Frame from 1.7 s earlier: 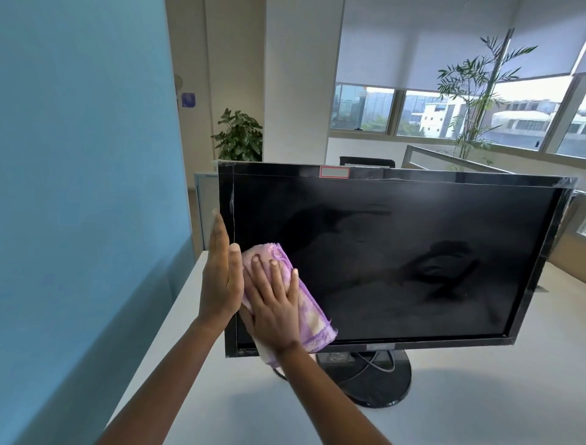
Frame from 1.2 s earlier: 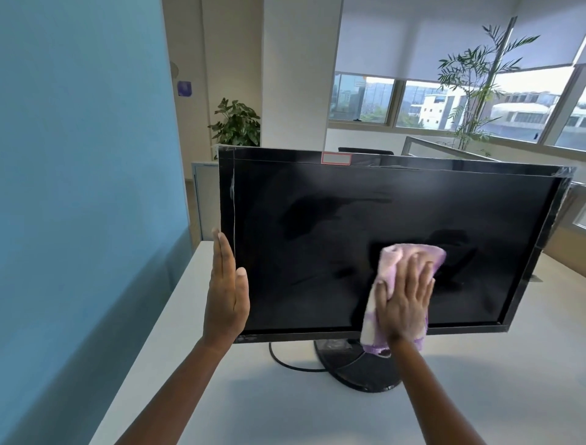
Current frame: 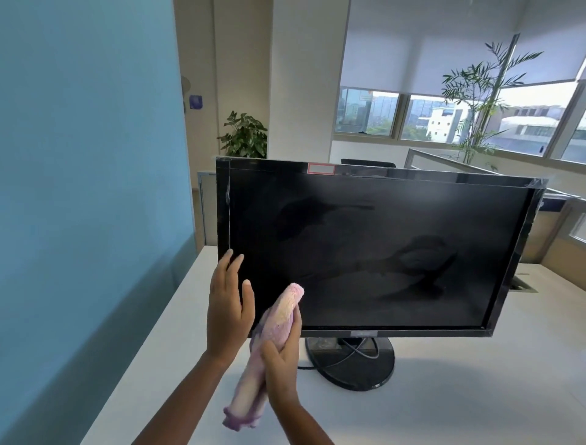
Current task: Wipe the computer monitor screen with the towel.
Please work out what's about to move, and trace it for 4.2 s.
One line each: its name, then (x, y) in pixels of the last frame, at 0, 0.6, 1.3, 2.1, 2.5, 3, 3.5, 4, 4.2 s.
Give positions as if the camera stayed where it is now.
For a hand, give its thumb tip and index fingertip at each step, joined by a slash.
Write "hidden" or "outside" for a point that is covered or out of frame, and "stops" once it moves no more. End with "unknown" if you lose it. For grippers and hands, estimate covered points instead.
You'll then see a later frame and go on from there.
purple and white towel: (264, 356) (338, 350) (378, 348) (395, 356) (390, 350) (396, 339) (387, 332) (376, 277) (385, 244)
left hand: (250, 278)/(244, 255) (325, 287)/(324, 277) (369, 289)/(361, 291) (372, 292)/(366, 294) (400, 275)/(392, 278) (376, 273)/(381, 264) (386, 271)/(384, 250) (381, 230)/(394, 216) (335, 194)/(335, 173)
right hand: (259, 339)/(288, 298) (357, 290)/(337, 273) (406, 305)/(415, 309) (412, 302)/(419, 299) (400, 284)/(394, 279) (403, 275)/(403, 267) (400, 273)/(396, 254) (365, 265)/(400, 229) (390, 231)/(419, 198)

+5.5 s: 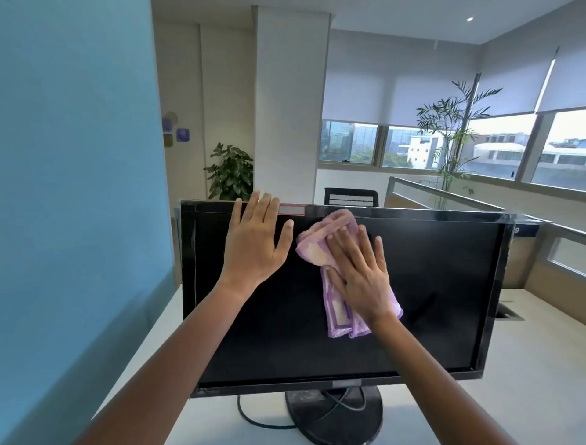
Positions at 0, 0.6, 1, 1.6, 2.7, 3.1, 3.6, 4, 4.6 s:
purple and white towel: (342, 273) (481, 282) (402, 300) (294, 322) (273, 389) (358, 391) (447, 414) outside outside
left hand: (291, 221)/(275, 197) (313, 226)/(303, 197) (253, 253)/(244, 217) (195, 299)/(182, 267) (207, 326)/(188, 295) (257, 358)/(230, 335) (347, 375)/(337, 350) (427, 370)/(417, 354) (479, 366)/(458, 373)
right hand: (328, 264)/(331, 233) (476, 263)/(499, 245) (389, 280)/(415, 265) (289, 313)/(293, 283) (262, 413)/(236, 377) (339, 396)/(318, 377) (427, 409)/(412, 377) (433, 425)/(435, 389) (481, 363)/(477, 363)

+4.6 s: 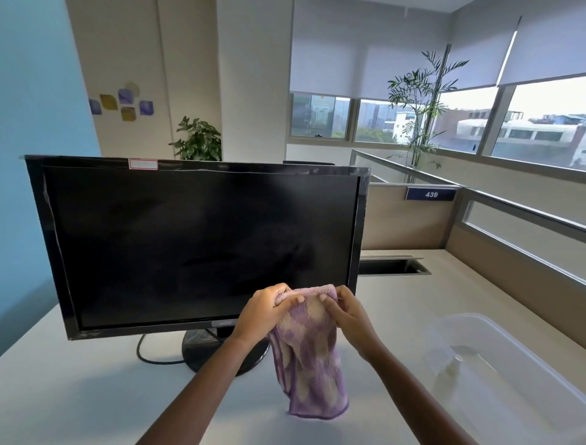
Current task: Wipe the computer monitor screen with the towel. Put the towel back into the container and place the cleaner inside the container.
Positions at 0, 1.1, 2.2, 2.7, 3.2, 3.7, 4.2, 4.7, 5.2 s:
purple and white towel: (309, 350) (395, 310) (511, 374) (506, 384) (506, 383) (531, 380) stops
small white spray bottle: (446, 382) (446, 382) (446, 382) (446, 382) (446, 382) (446, 382) (443, 385) (454, 321) (482, 320)
left hand: (306, 294)/(296, 303) (366, 270)/(366, 260) (465, 330)/(476, 332) (466, 352)/(471, 358) (481, 359)/(476, 360) (420, 317)/(431, 311) (434, 389)/(433, 368) (469, 340)/(452, 319) (452, 337)/(428, 318)
right hand: (320, 295)/(320, 296) (435, 328)/(436, 327) (544, 388)/(532, 386) (537, 396)/(520, 387) (503, 396)/(499, 395) (446, 345)/(445, 332) (448, 362)/(439, 348) (457, 313)/(458, 301) (478, 323)/(484, 311)

